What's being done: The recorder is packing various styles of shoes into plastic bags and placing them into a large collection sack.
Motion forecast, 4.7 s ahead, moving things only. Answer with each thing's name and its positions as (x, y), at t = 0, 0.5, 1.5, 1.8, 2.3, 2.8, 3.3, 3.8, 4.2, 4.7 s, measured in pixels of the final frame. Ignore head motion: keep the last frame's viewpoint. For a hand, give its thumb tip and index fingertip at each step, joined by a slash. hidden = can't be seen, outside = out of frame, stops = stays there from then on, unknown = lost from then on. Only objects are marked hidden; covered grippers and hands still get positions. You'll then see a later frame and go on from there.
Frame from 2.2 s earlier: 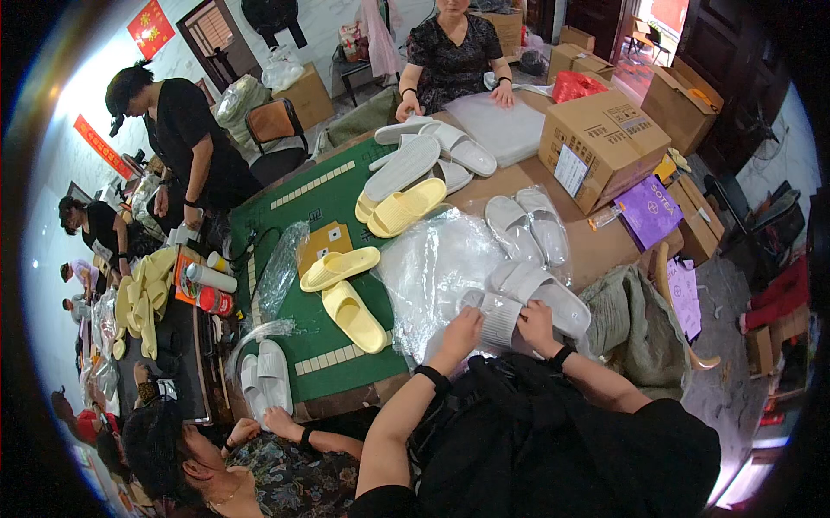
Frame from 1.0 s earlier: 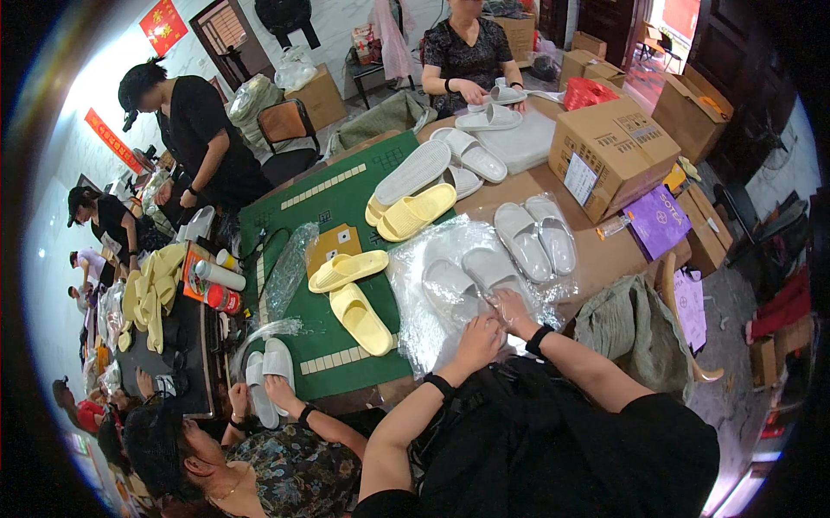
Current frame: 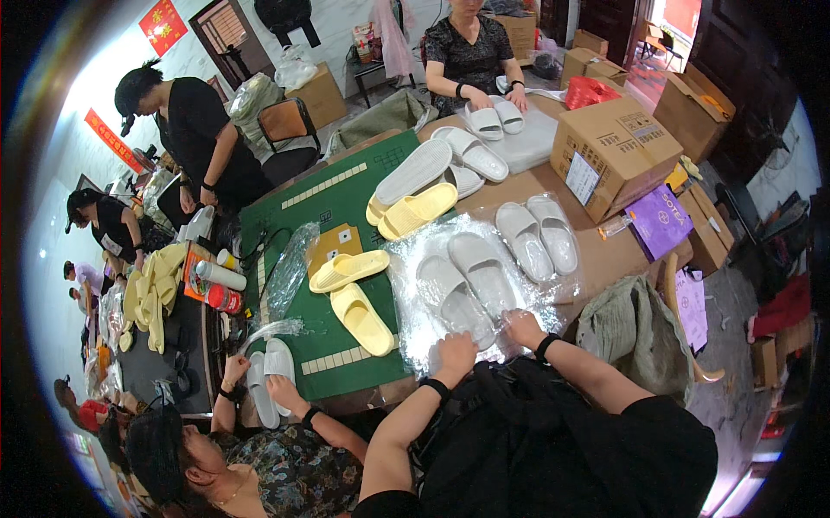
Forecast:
pair of gray slippers: (469, 286) (460, 279) (464, 273) (457, 323) (518, 198) (544, 202) stops
pair of yellow slippers: (355, 295) (355, 295) (355, 295) (355, 295) (355, 295) (352, 293) (357, 293) (403, 260) (470, 290) (474, 297)
clear plastic bag: (469, 286) (465, 284) (467, 281) (462, 323) (515, 203) (548, 206) stops
left hand: (471, 344)/(466, 343) (470, 348)/(462, 346) (507, 332)/(511, 335) (529, 357)/(527, 353) (485, 358)/(485, 354) (393, 320)/(363, 312) (374, 320)/(372, 325) (420, 306)/(409, 286) (454, 331)/(442, 319) (462, 342)/(457, 333)
right hand: (506, 325)/(505, 317) (499, 326)/(496, 312) (508, 310)/(493, 332) (497, 320)/(495, 324) (537, 227)/(530, 226) (500, 355)/(489, 341) (503, 362)/(490, 341) (491, 325)/(488, 316) (521, 274)/(499, 287) (499, 303)/(508, 279)

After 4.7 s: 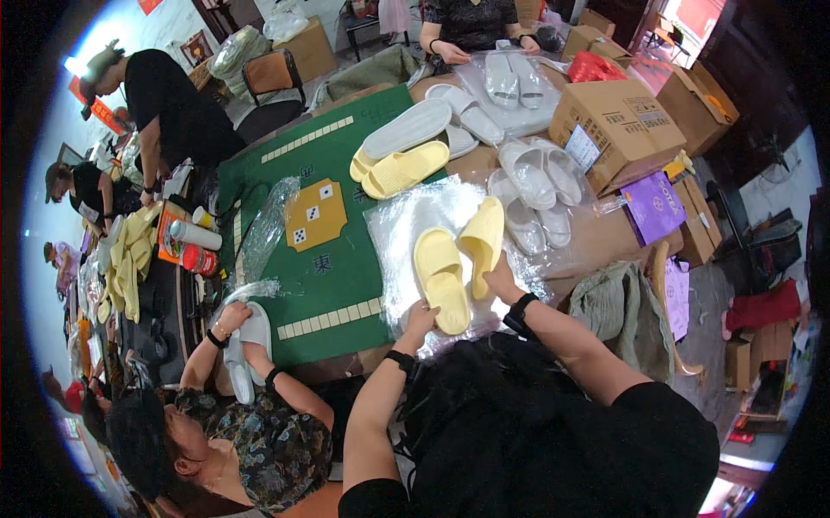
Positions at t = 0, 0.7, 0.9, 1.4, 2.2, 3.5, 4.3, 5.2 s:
pair of yellow slippers: (460, 264) (454, 259) (464, 263) (496, 320) (508, 286) (502, 288) (467, 270) (467, 262)
clear plastic bag: (434, 253) (434, 253) (436, 256) (448, 251) (433, 249) (433, 247) (448, 242) (452, 261)
left hand: (444, 310)/(439, 300) (454, 331)/(464, 315) (460, 328)/(449, 300) (439, 292)/(450, 271) (441, 284)/(442, 260) (471, 293)/(471, 266) (467, 305)/(482, 285) (432, 306)/(435, 296)
right hand: (484, 272)/(496, 248) (445, 276)/(444, 258) (482, 272)/(474, 255) (511, 312)/(500, 313) (519, 305)/(516, 299) (500, 311)/(496, 296) (475, 303)/(475, 282) (462, 282)/(468, 257)

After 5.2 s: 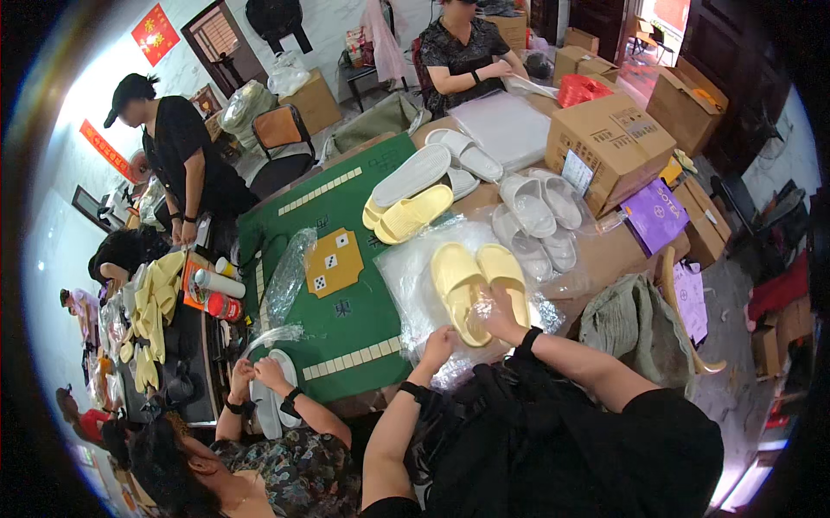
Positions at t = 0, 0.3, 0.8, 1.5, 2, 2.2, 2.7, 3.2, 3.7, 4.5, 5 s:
pair of yellow slippers: (480, 290) (470, 289) (460, 284) (460, 271) (469, 264) (481, 272) (507, 199) (547, 196) stops
pair of gray slippers: (274, 394) (274, 394) (274, 394) (274, 394) (274, 394) (274, 394) (274, 394) (274, 394) (408, 282) (416, 280) (417, 279)
clear plastic bag: (467, 291) (467, 293) (462, 288) (469, 284) (471, 274) (483, 277) (507, 206) (549, 208) stops
left hand: (450, 335)/(453, 326) (459, 342)/(457, 345) (462, 350)/(458, 349) (470, 348)/(465, 349) (494, 323)/(498, 322) (511, 341)/(520, 327) (467, 348)/(473, 332) (466, 346)/(472, 329) (428, 309)/(416, 286) (428, 298)/(398, 278) (429, 282)/(407, 277)
right hand: (476, 310)/(480, 285) (495, 343)/(486, 312) (496, 317)/(494, 307) (488, 342)/(481, 330) (499, 309)/(492, 342) (499, 307)/(493, 319) (527, 205)/(515, 203) (541, 256)/(532, 260) (503, 344)/(494, 333) stops

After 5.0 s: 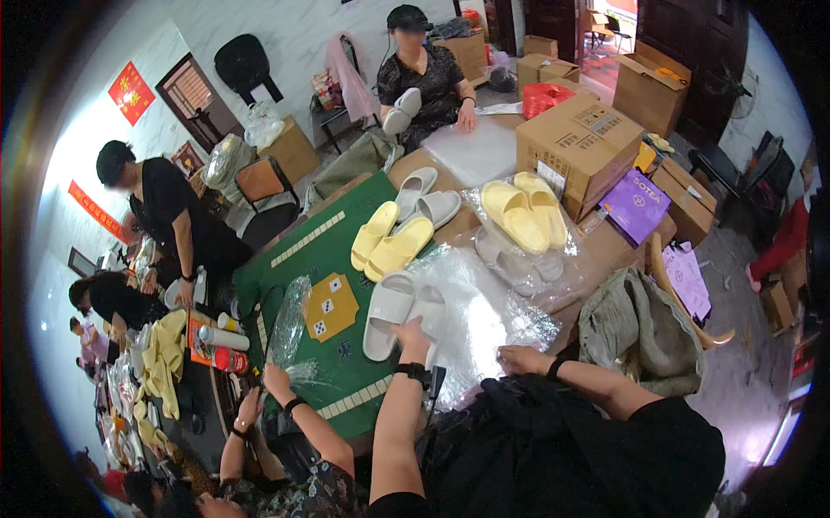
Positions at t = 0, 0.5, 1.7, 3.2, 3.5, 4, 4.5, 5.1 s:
pair of gray slippers: (403, 319) (448, 310) (507, 362) (470, 322) (447, 315) (446, 314) (440, 301) (453, 319)
clear plastic bag: (473, 315) (473, 315) (421, 307) (426, 320) (443, 322) (436, 324) (436, 313) (433, 313)
left hand: (422, 317)/(401, 315) (473, 350)/(477, 346) (448, 358)/(449, 344) (463, 363)/(445, 341) (458, 371)/(458, 362) (469, 375)/(473, 369) (466, 376)/(471, 370) (484, 356)/(490, 353)
right hand: (508, 366)/(500, 355) (497, 345)/(493, 333) (528, 355)/(513, 356) (470, 327)/(473, 316) (465, 339)/(458, 324) (473, 361)/(471, 357) (491, 358)/(489, 350) (483, 355)/(461, 322)

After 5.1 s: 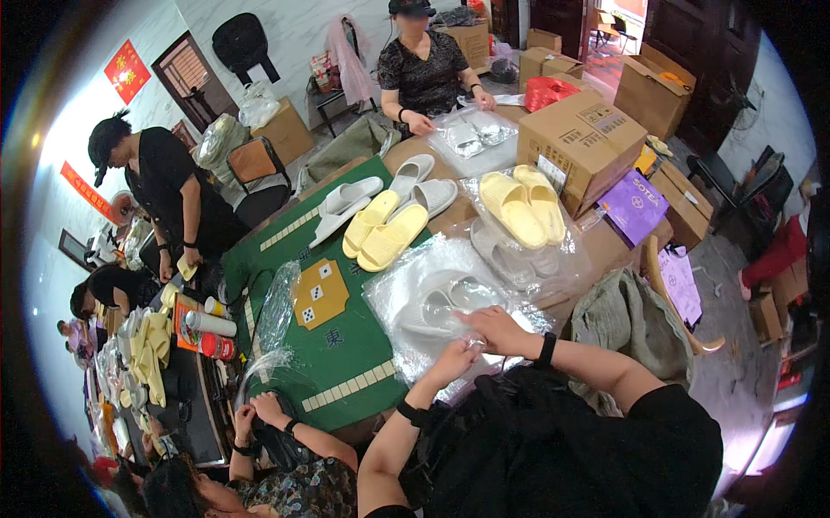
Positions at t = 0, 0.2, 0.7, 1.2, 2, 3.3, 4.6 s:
pair of gray slippers: (449, 311) (451, 301) (509, 147) (517, 189) (524, 165) (624, 395) (654, 385)
bagged pair of gray slippers: (511, 258) (511, 258) (511, 258) (499, 256) (484, 221) hidden (602, 340)
clear plastic bag: (449, 315) (453, 303) (531, 147) (536, 194) (533, 164) (635, 399) (652, 384)
left hand: (479, 349)/(484, 346) (484, 338)/(481, 326) (506, 296)/(491, 293) (497, 282)/(498, 278) (498, 297)/(496, 288) (556, 374)/(557, 370) (555, 370)/(553, 349)
right hand: (477, 348)/(456, 314) (482, 311)/(461, 297) (526, 203)/(508, 190) (525, 278)/(511, 249) (518, 207)/(518, 196) (643, 407)/(649, 405) (601, 365)/(607, 360)

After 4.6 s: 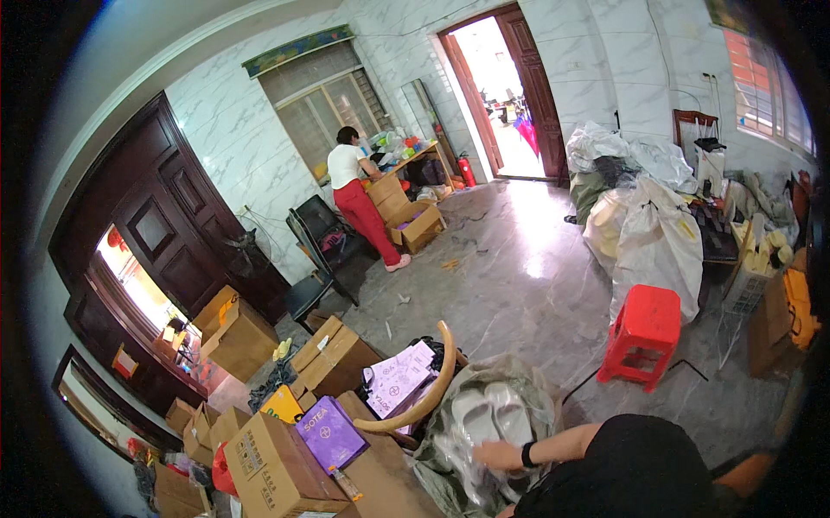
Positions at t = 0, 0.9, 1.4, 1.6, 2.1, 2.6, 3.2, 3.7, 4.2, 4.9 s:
pair of gray slippers: (490, 417) (490, 425) (457, 420) (454, 428) (476, 425) (472, 418) (472, 418) (472, 418) (472, 418) hidden
bagged pair of gray slippers: (460, 462) (466, 472) (440, 463) (430, 467) (448, 473) hidden hidden hidden (443, 451) (443, 451)
clear plastic bag: (489, 425) (492, 434) (465, 427) (462, 436) (480, 436) (476, 429) (476, 429) (476, 429) (476, 429) hidden
large green woven sack: (486, 421) (486, 421) (483, 440) (483, 443) (487, 443) (499, 427) (498, 456) (495, 454) (465, 446) (463, 422)
left hand: (497, 501)/(478, 503) (465, 495)/(450, 513) (413, 470)/(412, 466) (421, 482)/(419, 478) (441, 505)/(435, 502) (480, 483)/(473, 486) (517, 498)/(503, 497) (518, 498)/(503, 499) (366, 503)/(375, 501) (382, 463)/(381, 466)
right hand: (483, 461)/(478, 456) (505, 476)/(492, 477) (484, 475)/(477, 474) (466, 482)/(460, 480) (477, 489)/(472, 488) outside (484, 400)/(493, 381) (487, 426)/(484, 423) (513, 321)/(514, 319) (475, 419)/(464, 397)

